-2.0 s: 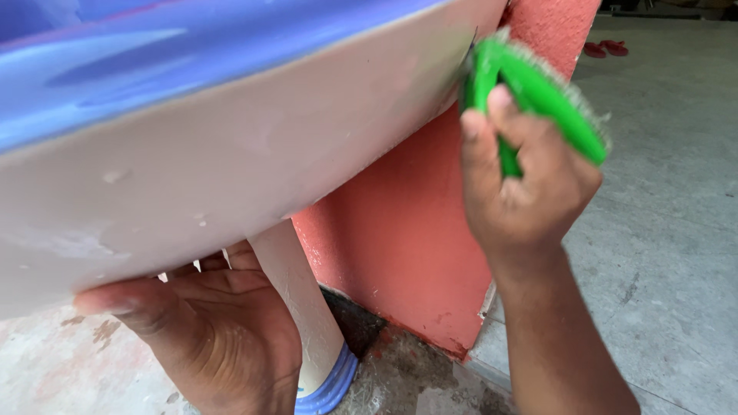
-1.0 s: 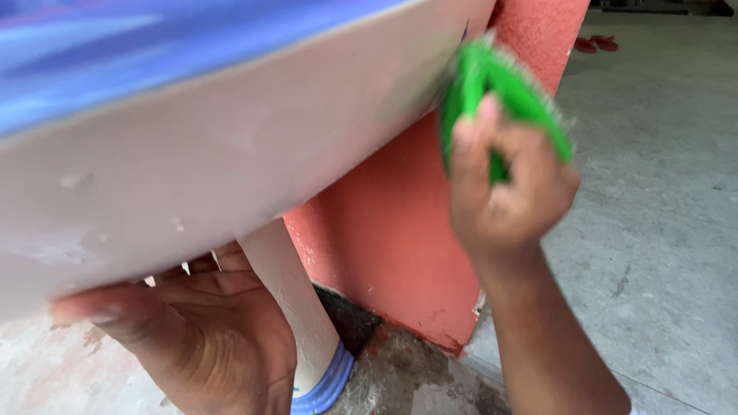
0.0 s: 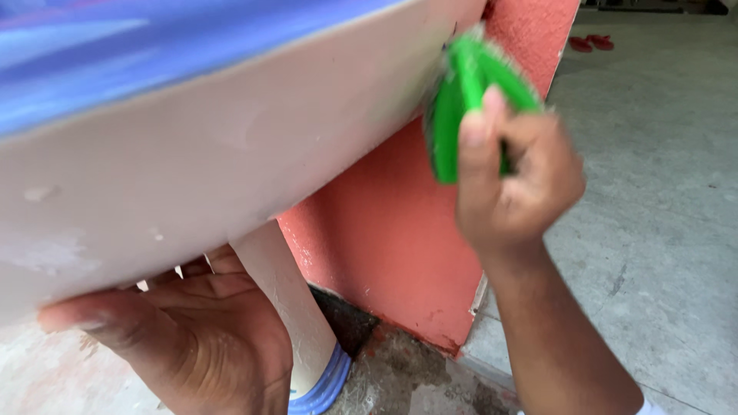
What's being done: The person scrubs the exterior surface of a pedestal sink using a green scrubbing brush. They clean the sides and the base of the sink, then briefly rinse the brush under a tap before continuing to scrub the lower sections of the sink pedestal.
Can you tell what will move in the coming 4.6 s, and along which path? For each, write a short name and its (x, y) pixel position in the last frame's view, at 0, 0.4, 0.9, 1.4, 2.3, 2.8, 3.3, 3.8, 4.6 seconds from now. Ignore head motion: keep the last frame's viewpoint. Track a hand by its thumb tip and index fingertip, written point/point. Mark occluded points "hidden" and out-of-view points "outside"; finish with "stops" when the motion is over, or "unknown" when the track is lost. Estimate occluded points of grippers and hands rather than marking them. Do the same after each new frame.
green scrubbing brush: (477, 104) (478, 106) (479, 104) (452, 138) (440, 142) (446, 144) (455, 134) (492, 109) (502, 125)
left hand: (83, 300)/(65, 206) (64, 310)/(71, 219) (172, 265)/(227, 180) (214, 243)/(247, 176) (306, 221)/(303, 189) (314, 290)/(305, 183) (280, 213)/(302, 217) (288, 230)/(323, 179) (273, 233)/(314, 185)
right hand: (477, 127)/(486, 131) (476, 118)/(482, 125) (478, 104)/(487, 115) (498, 126)/(488, 126) (492, 133)/(478, 126) (491, 136)/(478, 129) (492, 146)/(496, 108) (495, 127)/(508, 97) (467, 143)/(480, 120)

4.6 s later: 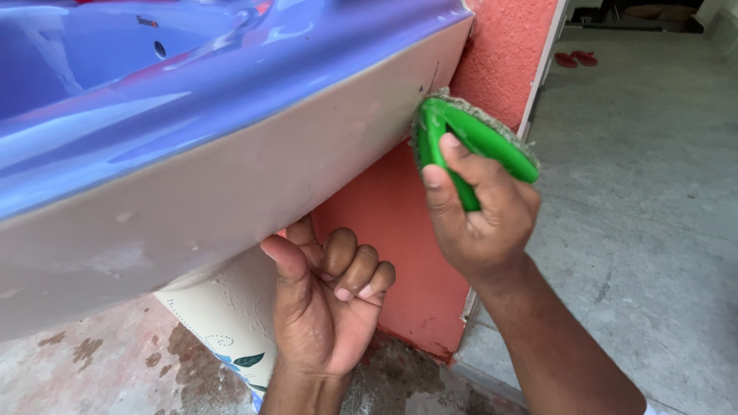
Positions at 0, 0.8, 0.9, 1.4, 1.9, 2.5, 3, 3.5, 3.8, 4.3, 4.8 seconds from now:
green scrubbing brush: (467, 144) (467, 139) (479, 109) (482, 117) (465, 135) (455, 164) (455, 160) (459, 153) stops
left hand: (262, 244)/(300, 200) (261, 247)/(301, 203) (263, 244)/(304, 198) (266, 242)/(308, 197) (269, 244)/(309, 196) (278, 252)/(305, 214) (277, 248)/(310, 197) (274, 249)/(311, 191) (276, 251)/(308, 199) (280, 248)/(312, 201) (273, 253)/(309, 192)
right hand: (436, 160)/(448, 139) (452, 148)/(458, 134) (467, 124)/(471, 116) (461, 137)/(467, 132) (468, 145)/(468, 142) (508, 130)/(487, 136) (501, 126)/(482, 127) (506, 120)/(484, 125) (508, 121)/(488, 123) (502, 121)/(483, 123) (501, 116)/(479, 114)

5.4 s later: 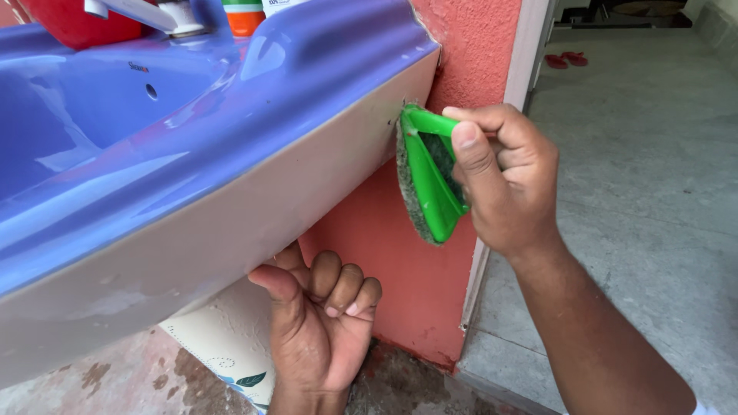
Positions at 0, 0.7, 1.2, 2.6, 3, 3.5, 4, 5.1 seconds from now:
green scrubbing brush: (434, 169) (429, 177) (435, 154) (432, 172) (434, 152) (433, 172) (427, 179) (429, 163)
left hand: (252, 276)/(287, 214) (253, 273)/(289, 209) (256, 275)/(286, 216) (251, 277)/(286, 212) (249, 280)/(283, 211) (252, 275)/(286, 215) (254, 271)/(288, 229) (250, 274)/(287, 214)
right hand: (466, 133)/(446, 126) (459, 139)/(442, 136) (474, 118)/(452, 123) (463, 131)/(444, 136) (475, 114)/(453, 123) (463, 126)/(441, 138) stops

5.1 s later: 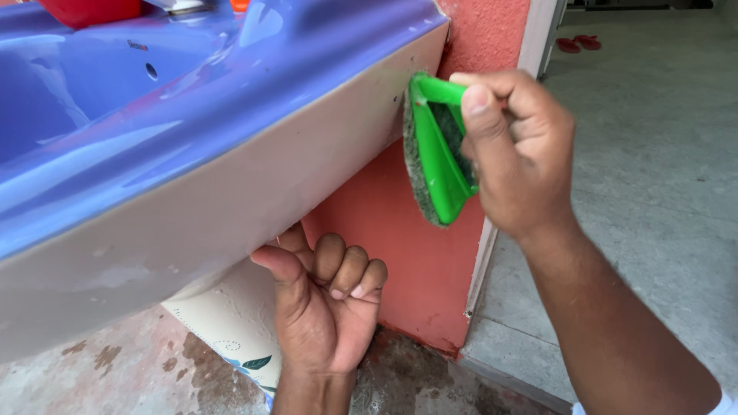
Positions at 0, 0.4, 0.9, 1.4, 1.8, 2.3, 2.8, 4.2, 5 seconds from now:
green scrubbing brush: (439, 145) (435, 165) (439, 142) (429, 155) (423, 128) (395, 174) (419, 107) (415, 203) (438, 153)
left hand: (253, 257)/(290, 196) (253, 256)/(296, 189) (252, 261)/(293, 197) (243, 258)/(281, 196) (244, 262)/(280, 242) (238, 263)/(276, 248) (233, 269)/(275, 241) (284, 221)/(292, 226) (251, 248)/(284, 250)
right hand: (479, 103)/(454, 106) (468, 123)/(445, 122) (481, 106)/(456, 110) (463, 118)/(441, 118) (482, 96)/(452, 90) (457, 146)/(438, 123) (485, 85)/(459, 70) (467, 139)/(419, 136) (489, 152)/(480, 103)

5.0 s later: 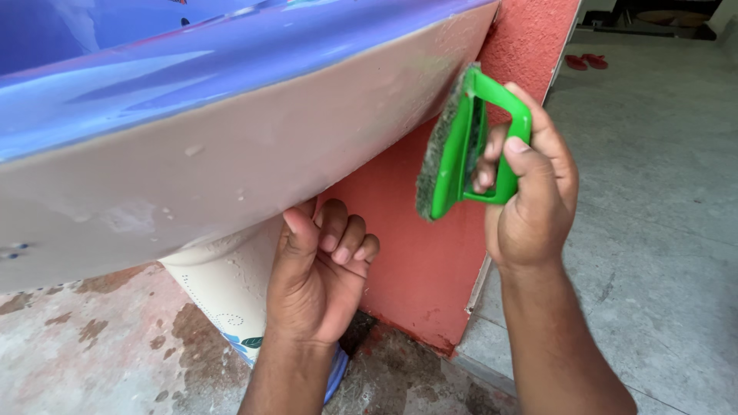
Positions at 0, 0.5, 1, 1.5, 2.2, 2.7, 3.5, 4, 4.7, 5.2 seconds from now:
green scrubbing brush: (465, 143) (465, 141) (477, 132) (486, 130) (485, 138) (432, 156) (453, 101) (449, 121) (435, 151) (459, 106)
left hand: (285, 215)/(313, 222) (281, 216)/(313, 203) (248, 232)/(320, 190) (246, 236)/(321, 178) (248, 238)/(318, 209) (245, 239)/(318, 195) (234, 229)/(307, 208) (248, 228)/(317, 200) (246, 231)/(315, 200) (246, 237)/(317, 188)
right hand: (516, 145)/(509, 98) (520, 122)/(518, 97) (525, 111)/(523, 86) (552, 85)/(537, 68) (548, 96)/(530, 80) (501, 144)/(494, 105) (527, 57)/(506, 32) (503, 95)/(491, 69) (489, 106)/(481, 80) (508, 72)/(494, 53)

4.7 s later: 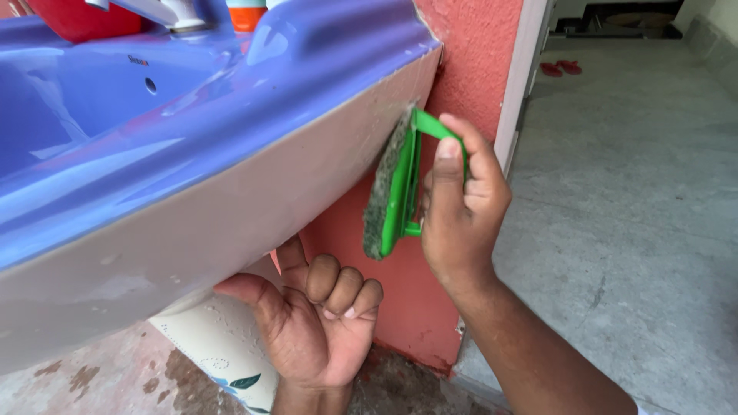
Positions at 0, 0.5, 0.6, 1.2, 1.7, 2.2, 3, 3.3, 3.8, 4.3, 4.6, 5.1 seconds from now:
green scrubbing brush: (405, 182) (424, 136) (417, 143) (424, 110) (405, 148) (330, 216) (411, 144) (402, 141) (395, 142) (397, 150) (349, 202) (335, 221)
left hand: (221, 280)/(288, 243) (223, 285)/(289, 231) (226, 282)/(295, 226) (225, 286)/(283, 236) (188, 296)/(278, 261) (164, 281)/(243, 259) (218, 266)/(131, 260) (178, 322)/(148, 251) (143, 318)/(132, 249) (147, 326)/(121, 245) (153, 321)/(133, 242) (175, 318)/(154, 241)
right hand: (451, 136)/(442, 111) (467, 102)/(453, 84) (460, 117)/(449, 90) (492, 66)/(472, 48) (458, 137)/(455, 101) (375, 233)/(387, 186) (467, 186)/(499, 127) (411, 186)/(494, 112) (354, 242)/(497, 144) (342, 250)/(494, 150) (289, 287)/(439, 222) (289, 277)/(445, 197)

